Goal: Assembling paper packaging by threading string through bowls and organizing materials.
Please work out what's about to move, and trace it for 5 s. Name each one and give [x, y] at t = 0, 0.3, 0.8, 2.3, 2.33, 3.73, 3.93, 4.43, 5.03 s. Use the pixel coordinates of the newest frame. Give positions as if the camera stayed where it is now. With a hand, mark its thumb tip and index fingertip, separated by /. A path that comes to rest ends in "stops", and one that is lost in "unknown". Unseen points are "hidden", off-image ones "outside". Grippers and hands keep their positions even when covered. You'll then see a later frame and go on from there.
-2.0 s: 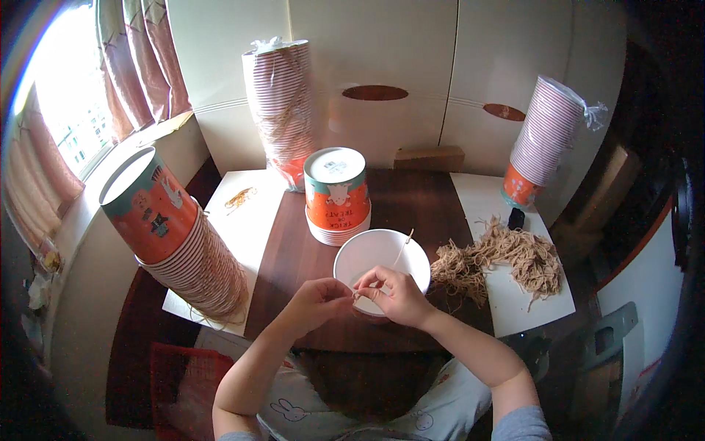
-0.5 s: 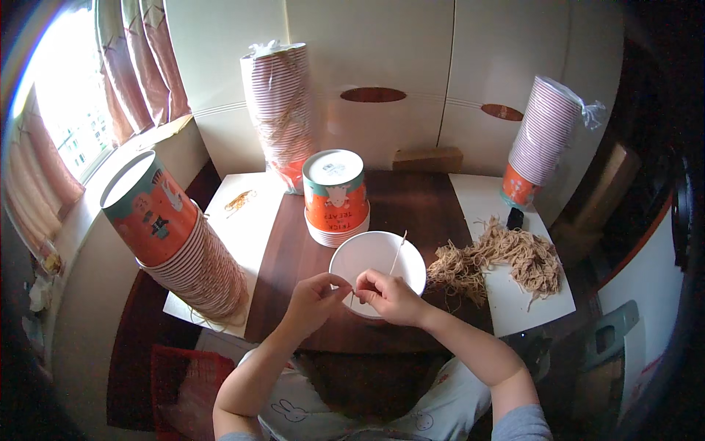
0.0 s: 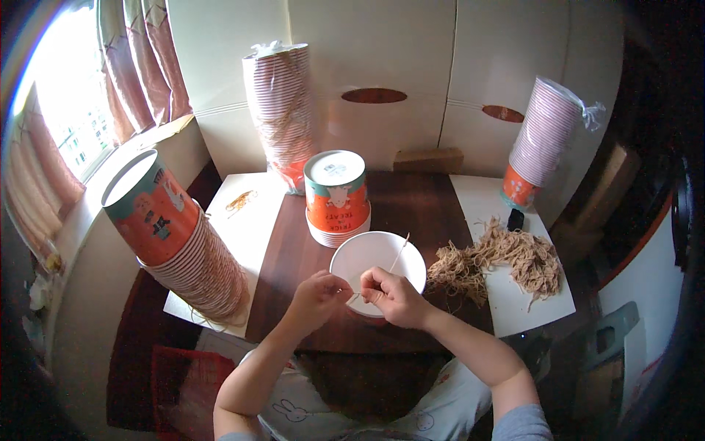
orange paper bucket with white inside: [378, 270] [377, 271] [376, 275] [346, 243] [321, 223] [141, 206] [159, 202] stops
orange paper bucket with white inside: [336, 194] [336, 194] [336, 194] [336, 194] [336, 194] [336, 194] [336, 194] [341, 193] [357, 155]
piece of twine: [397, 258] [397, 256] [369, 279] [338, 328] [322, 334] hidden hidden hidden hidden
left hand: [348, 294]/[347, 287] [352, 297]/[352, 288] [352, 297]/[347, 289] [308, 256]/[303, 259] [284, 249]/[279, 255] [151, 204]/[129, 180] [269, 204]/[260, 172] [341, 186]/[336, 174] [336, 153]/[336, 137]
right hand: [362, 292]/[364, 288] [361, 291]/[362, 287] [374, 267]/[379, 257] [360, 352]/[353, 340] [346, 354]/[335, 345] unknown

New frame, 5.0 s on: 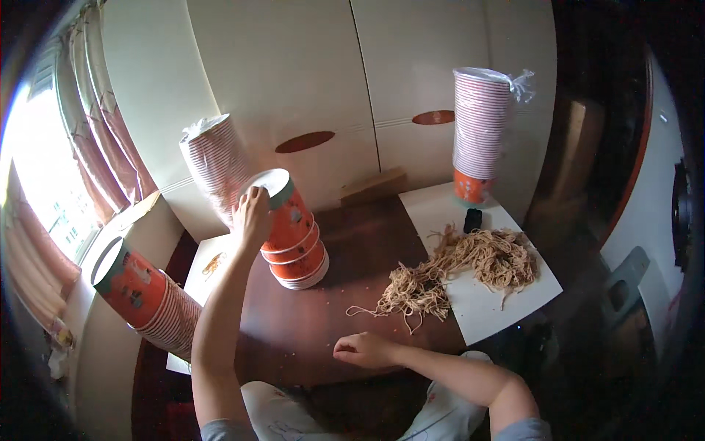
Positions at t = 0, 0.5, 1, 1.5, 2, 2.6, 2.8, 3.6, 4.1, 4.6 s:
orange paper bucket with white inside: [281, 209] [260, 199] [352, 320] [349, 355] [336, 362] [333, 378] [344, 397] [342, 384] [332, 365] [352, 355]
left hand: [267, 211]/[263, 197] [209, 215]/[206, 215] [297, 307]/[307, 307] [306, 305]/[320, 306] [319, 329]/[319, 329] [330, 339]/[322, 337] [343, 360]/[335, 357] [327, 347]/[319, 345] [308, 336]/[301, 335] [317, 340]/[312, 330]
right hand: [337, 356]/[336, 351] [355, 323]/[350, 314] [397, 298]/[390, 264] [380, 323]/[366, 304] [371, 326]/[358, 309] [363, 335]/[344, 329] [353, 349]/[347, 349] [384, 291]/[380, 284] [387, 312]/[388, 311] [365, 289]/[362, 287]

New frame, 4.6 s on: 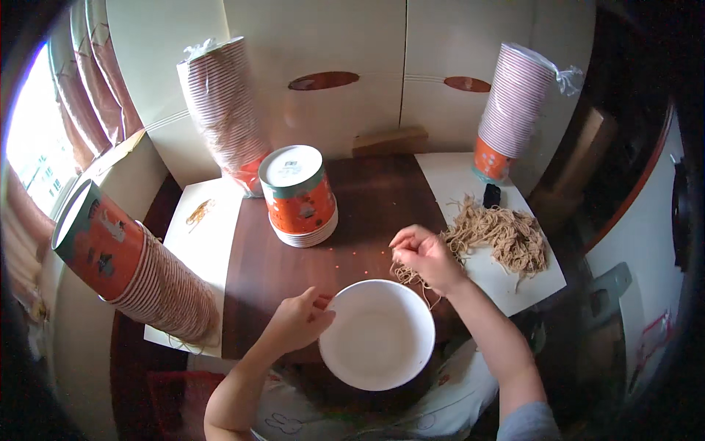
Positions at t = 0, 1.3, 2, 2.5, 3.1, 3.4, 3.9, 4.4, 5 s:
orange paper bucket with white inside: [377, 334] [403, 332] [403, 333] [402, 332] [403, 333] [403, 332] [401, 328] [393, 333] [391, 335]
piece of twine: [397, 268] [361, 304] hidden hidden [358, 312] [356, 313] [355, 313] [345, 308] [343, 313]
left hand: [332, 315]/[325, 301] [362, 338]/[355, 317] [363, 339]/[355, 318] [363, 339]/[355, 319] [345, 327]/[349, 319] [345, 325]/[343, 316] [275, 285]/[276, 289] [343, 295]/[347, 293] [349, 305]/[352, 304]
right hand: [396, 257]/[392, 253] [362, 321]/[360, 316] [364, 324]/[364, 320] [361, 322]/[359, 319] [359, 324]/[358, 318] [362, 323]/[361, 318] [380, 299]/[383, 296] [362, 293]/[363, 290] [363, 298]/[361, 294]

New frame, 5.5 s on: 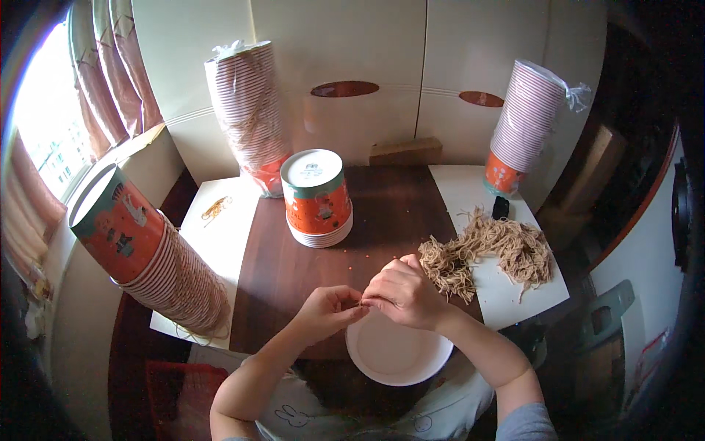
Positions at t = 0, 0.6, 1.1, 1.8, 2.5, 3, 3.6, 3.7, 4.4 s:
piece of twine: [362, 304] [361, 299] [361, 301] [352, 286] [347, 298] stops
left hand: [365, 307]/[366, 305] [361, 313]/[361, 312] [365, 314]/[362, 310] [347, 293]/[352, 301] [345, 293]/[336, 289] [335, 302]/[329, 298] [340, 306]/[332, 300] [337, 305]/[331, 300] [340, 304]/[340, 297]
right hand: [369, 301]/[372, 297] [372, 297]/[377, 294] [371, 299]/[374, 293] [362, 322]/[365, 317] [348, 304]/[346, 287] [353, 302]/[352, 297] stops

